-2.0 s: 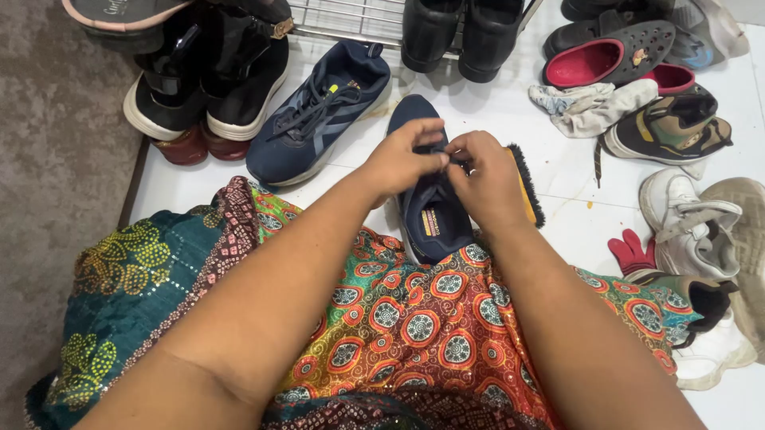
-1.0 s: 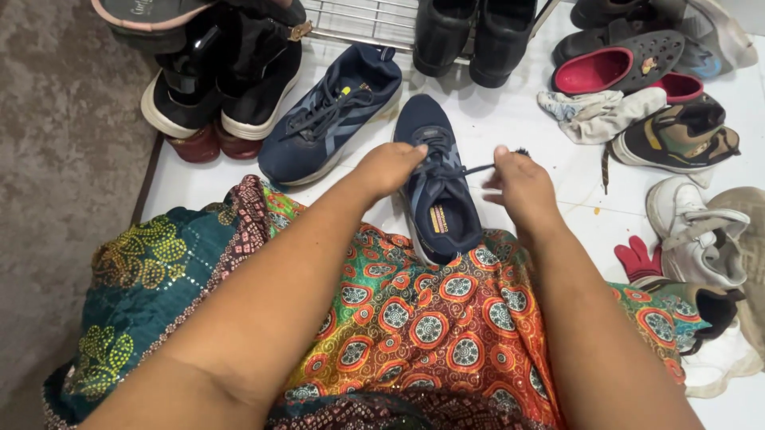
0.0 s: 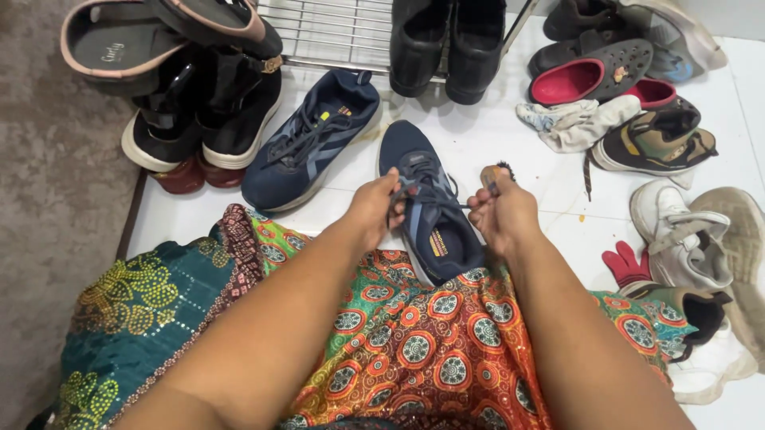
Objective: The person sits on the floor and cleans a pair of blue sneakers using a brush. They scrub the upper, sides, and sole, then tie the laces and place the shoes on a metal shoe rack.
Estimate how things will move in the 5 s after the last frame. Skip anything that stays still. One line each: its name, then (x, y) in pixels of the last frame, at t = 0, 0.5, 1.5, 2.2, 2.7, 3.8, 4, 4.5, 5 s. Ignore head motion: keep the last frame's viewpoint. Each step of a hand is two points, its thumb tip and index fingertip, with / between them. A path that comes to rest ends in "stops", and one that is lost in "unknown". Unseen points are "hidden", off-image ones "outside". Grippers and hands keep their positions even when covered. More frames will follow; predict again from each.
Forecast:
navy blue sneaker: (428, 203) (435, 194) (574, 185) stops
navy blue sneaker with yellow tongue tag: (312, 141) (312, 141) (350, 169) (408, 189) (408, 189) (395, 191) (400, 199) stops
black leather slip-on shoe: (418, 43) (418, 43) (418, 43) (423, 16) (431, 27) (429, 36) stops
black leather slip-on shoe: (476, 48) (476, 48) (476, 48) (487, 26) (483, 33) (483, 41) stops
left hand: (394, 169)/(397, 189) (385, 167)/(410, 186) (347, 187)/(363, 163) (432, 97)/(427, 42) (443, 92)/(447, 55) (378, 223)/(363, 179) (398, 208)/(383, 183) (403, 192)/(397, 189) (376, 141)/(379, 165)
right hand: (504, 168)/(487, 178) (445, 219)/(466, 178) (596, 190)/(614, 172) (480, 89)/(503, 51) (468, 87)/(491, 48) (412, 193)/(418, 178) (412, 176)/(415, 179) (462, 158)/(464, 157) (477, 163)/(477, 164)

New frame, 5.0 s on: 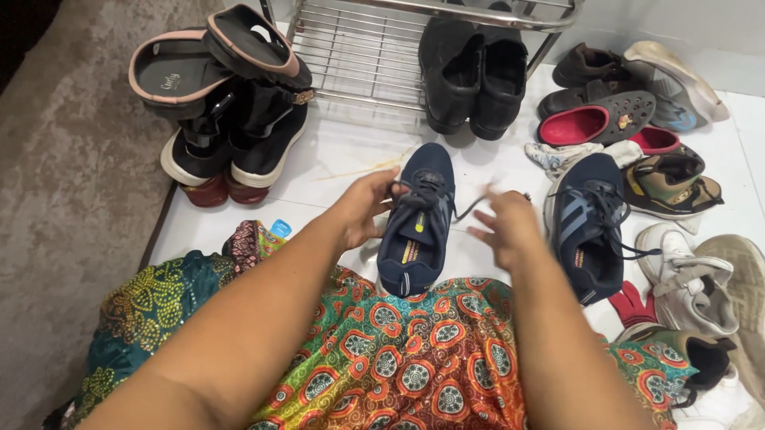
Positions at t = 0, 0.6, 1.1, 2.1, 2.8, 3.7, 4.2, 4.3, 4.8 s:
navy blue sneaker with yellow tongue tag: (417, 220) (417, 214) (423, 210) (427, 199) (420, 211) (424, 232) (418, 226) stops
wooden shoe brush: (514, 231) (514, 231) (512, 219) (522, 220) (427, 216) (480, 205) (413, 223) (457, 202) (446, 200)
left hand: (395, 168)/(397, 190) (303, 152)/(308, 164) (426, 215)/(420, 227) (426, 201)/(421, 210) (369, 167)/(434, 191) (362, 171)/(426, 213) (357, 179)/(417, 213) stops
right hand: (490, 192)/(490, 193) (542, 201)/(529, 204) (492, 236)/(528, 215) (526, 237)/(542, 227) (429, 250)/(434, 211) (475, 222)/(485, 194) (427, 247)/(428, 208) (455, 230)/(460, 195) (445, 225)/(445, 188)

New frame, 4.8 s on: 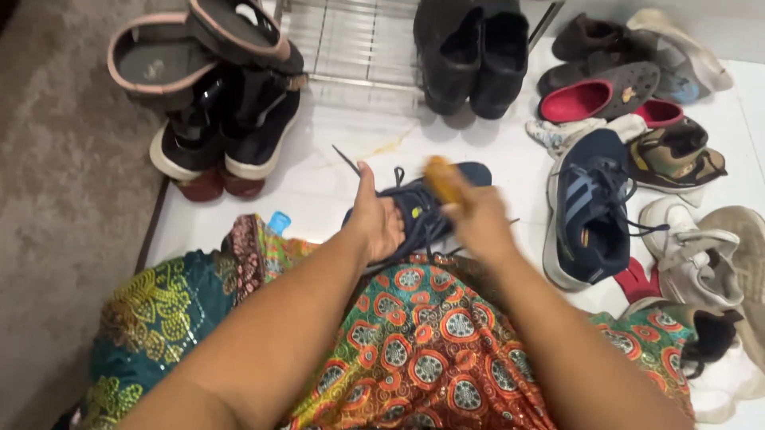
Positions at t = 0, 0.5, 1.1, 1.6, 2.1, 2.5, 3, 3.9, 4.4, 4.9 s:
wooden shoe brush: (446, 184) (425, 187) (425, 191) (450, 186) (475, 185) (446, 189) (442, 188) (457, 185) (418, 205) (485, 176)
left hand: (357, 163)/(417, 202) (362, 163)/(412, 200) (365, 168)/(417, 204) (365, 169)/(407, 213) (366, 168)/(410, 212) (367, 169)/(409, 213) (359, 163)/(420, 200) (344, 158)/(417, 187) (347, 157)/(418, 187) (350, 160)/(416, 196)
right hand: (444, 209)/(444, 172) (432, 221)/(434, 185) (433, 215)/(440, 176) (450, 209)/(461, 174) (464, 208)/(479, 176) (442, 209)/(450, 180) (440, 220)/(448, 184) (453, 221)/(468, 180) (424, 239)/(430, 192) (478, 202)/(493, 165)

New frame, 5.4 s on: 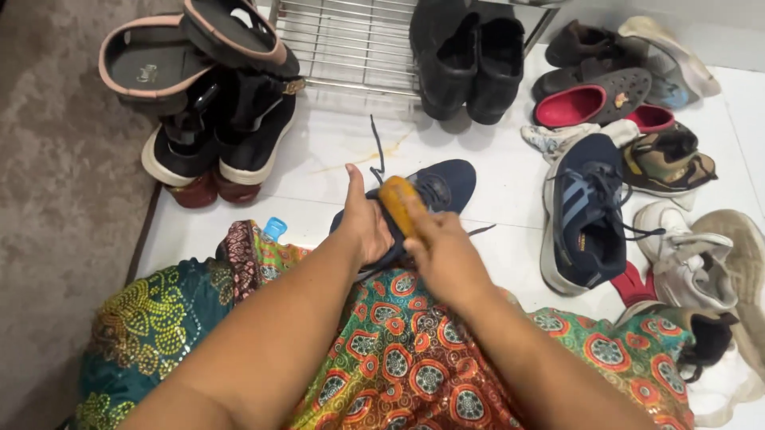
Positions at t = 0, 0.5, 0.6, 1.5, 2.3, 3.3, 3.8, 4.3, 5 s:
navy blue sneaker with yellow tongue tag: (404, 209) (410, 215) (401, 213) (405, 214) (397, 200) (398, 210) (420, 227) (428, 208) (423, 222)
wooden shoe brush: (404, 208) (471, 175) (425, 185) (410, 193) (444, 174) (470, 175) (471, 175) (520, 170) (493, 174)
left hand: (344, 163)/(403, 196) (343, 168)/(406, 202) (341, 161)/(409, 193) (355, 173)/(406, 196) (426, 255)/(419, 227) (419, 287)/(426, 259) (413, 225)/(372, 216) (444, 269)/(496, 232) (433, 204)/(439, 190)
right hand: (425, 236)/(425, 212) (455, 203)/(460, 182) (434, 220)/(436, 184) (426, 220)/(427, 190) (453, 207)/(452, 165) (466, 205)/(478, 170) (468, 198)/(483, 167) (516, 178)/(532, 156) (492, 181)/(508, 163)

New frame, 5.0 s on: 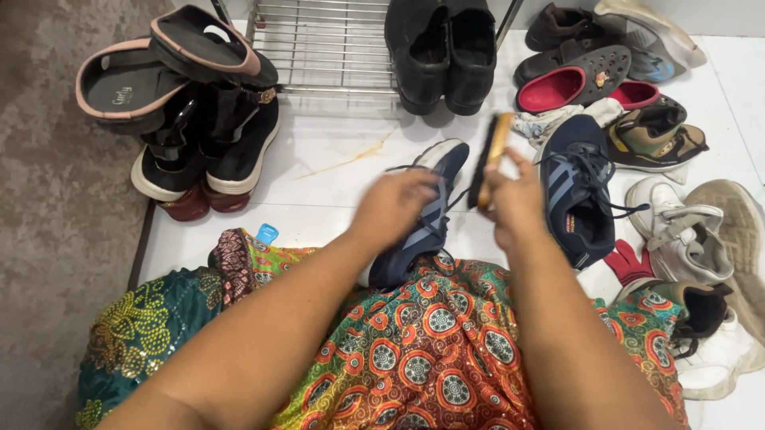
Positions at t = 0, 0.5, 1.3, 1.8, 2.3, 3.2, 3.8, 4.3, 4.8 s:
navy blue sneaker with yellow tongue tag: (418, 215) (417, 211) (405, 205) (406, 198) (406, 185) (409, 176) (408, 178) (417, 167) (416, 215)
wooden shoe brush: (490, 161) (418, 184) (439, 157) (402, 183) (417, 170) (385, 190) (416, 177) (389, 182) (473, 159)
left hand: (429, 196)/(434, 182) (421, 282)/(370, 193) (374, 266)/(358, 194) (378, 266)/(361, 184) (387, 235)/(331, 169) (381, 224)/(353, 164) (380, 226)/(354, 161) (381, 220)/(354, 158) (379, 189)/(361, 210)
right hand: (489, 169)/(505, 149) (445, 199)/(442, 172) (442, 202)/(447, 171) (422, 204)/(427, 179) (422, 199)/(429, 161) (408, 232)/(411, 200) (419, 209)/(419, 169) (410, 220)/(412, 185) (474, 177)/(485, 154)

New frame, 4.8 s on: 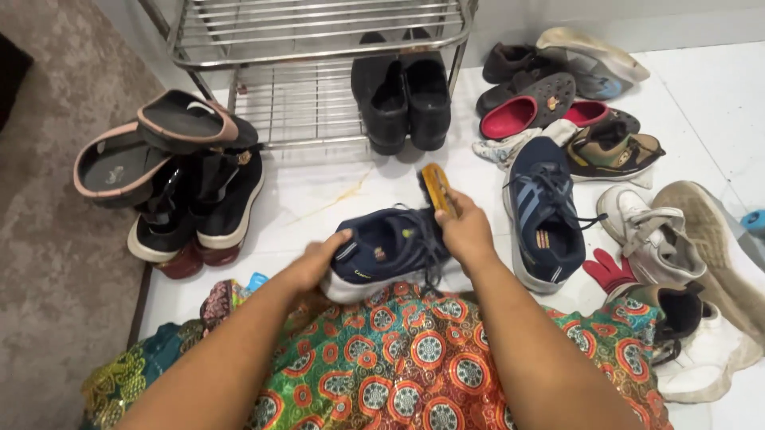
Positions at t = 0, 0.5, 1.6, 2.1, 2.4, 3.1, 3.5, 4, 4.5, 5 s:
navy blue sneaker with yellow tongue tag: (388, 251) (395, 246) (345, 232) (346, 229) (347, 237) (346, 235) (348, 231) (348, 233) (348, 235) (352, 242)
wooden shoe brush: (438, 192) (438, 189) (397, 188) (369, 202) (406, 191) (336, 230) (401, 191) (428, 193) (407, 187) (389, 194)
left hand: (349, 231)/(339, 252) (371, 295)/(365, 213) (244, 218)/(332, 245) (244, 216)/(324, 246) (246, 222)/(326, 248) (248, 222)/(320, 246) (338, 229)/(297, 202) (337, 293)/(322, 218) (333, 292)/(325, 220) (336, 296)/(329, 222)
right hand: (440, 209)/(448, 186) (439, 204)/(451, 189) (397, 217)/(389, 182) (382, 235)/(369, 206) (394, 222)/(385, 199) (374, 252)/(353, 223) (405, 212)/(407, 184) (435, 213)/(435, 187) (425, 223)/(418, 200) (404, 213)/(402, 193)

